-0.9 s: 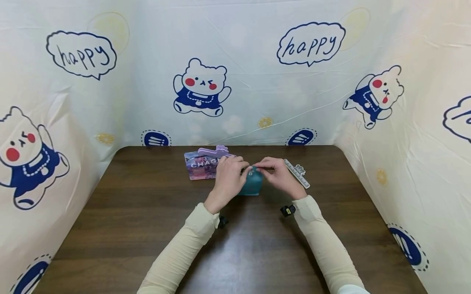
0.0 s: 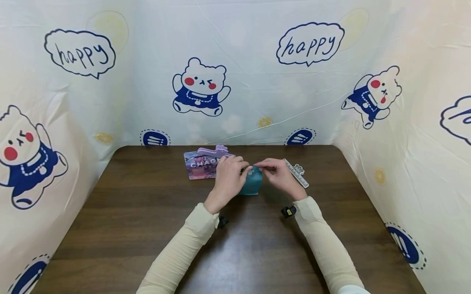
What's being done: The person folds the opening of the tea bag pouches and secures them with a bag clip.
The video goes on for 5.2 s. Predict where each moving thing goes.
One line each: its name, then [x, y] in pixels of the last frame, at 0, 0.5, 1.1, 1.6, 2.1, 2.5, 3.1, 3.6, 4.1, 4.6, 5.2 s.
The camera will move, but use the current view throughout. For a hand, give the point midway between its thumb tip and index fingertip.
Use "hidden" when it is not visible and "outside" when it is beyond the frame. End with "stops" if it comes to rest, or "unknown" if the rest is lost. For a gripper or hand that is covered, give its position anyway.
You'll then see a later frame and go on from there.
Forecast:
white bag clip with lettering: [297, 172] [297, 172] [297, 172] [297, 172] [297, 172] [297, 172] [293, 172] [294, 177] [290, 178] [282, 177] [273, 174]
right hand: [250, 168] [252, 169] [252, 168] [253, 168] [273, 163] [284, 162] [290, 169] [288, 171] [282, 174] [276, 168] [270, 168]

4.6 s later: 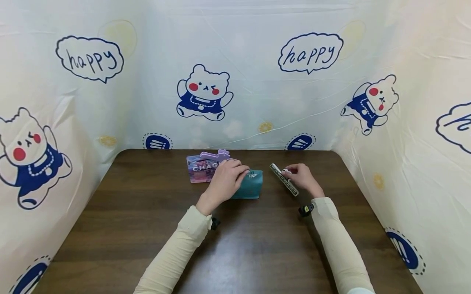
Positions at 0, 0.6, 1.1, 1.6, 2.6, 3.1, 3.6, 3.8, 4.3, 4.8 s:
white bag clip with lettering: [285, 179] [276, 176] [270, 171] [272, 175] [275, 175] [275, 172] stops
right hand: [277, 172] [271, 172] [268, 170] [269, 172] [271, 175] [270, 172] stops

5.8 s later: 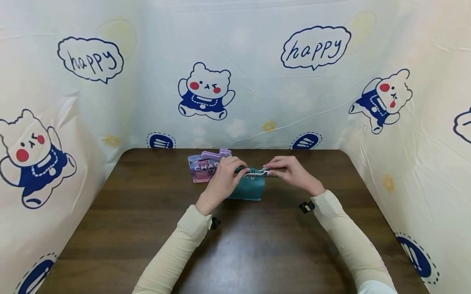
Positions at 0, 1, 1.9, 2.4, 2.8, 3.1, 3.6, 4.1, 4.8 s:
white bag clip with lettering: [261, 173] [267, 175] [273, 177] [277, 177] [281, 177] [281, 176] [267, 175] [265, 175] [262, 175]
right hand: [260, 172] [263, 172] [269, 176] [274, 175] [278, 174] [278, 173] [264, 172] [262, 171] [259, 169]

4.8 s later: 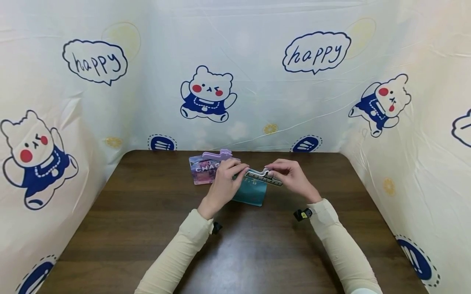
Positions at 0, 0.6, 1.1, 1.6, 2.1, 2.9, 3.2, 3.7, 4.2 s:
teal tea bag pouch: [250, 189] [250, 189] [249, 188] [250, 187] [250, 187] [251, 187] [251, 189] [254, 189] [261, 190]
white bag clip with lettering: [264, 176] [262, 175] [261, 174] [259, 172] [259, 171] [257, 168] [256, 168] [258, 170] [267, 167]
left hand: [243, 169] [239, 165] [237, 167] [237, 165] [238, 165] [239, 166] [240, 168] [243, 169] [253, 166]
right hand: [261, 171] [259, 169] [259, 169] [256, 166] [256, 165] [248, 169] [243, 171] [247, 173] [256, 170]

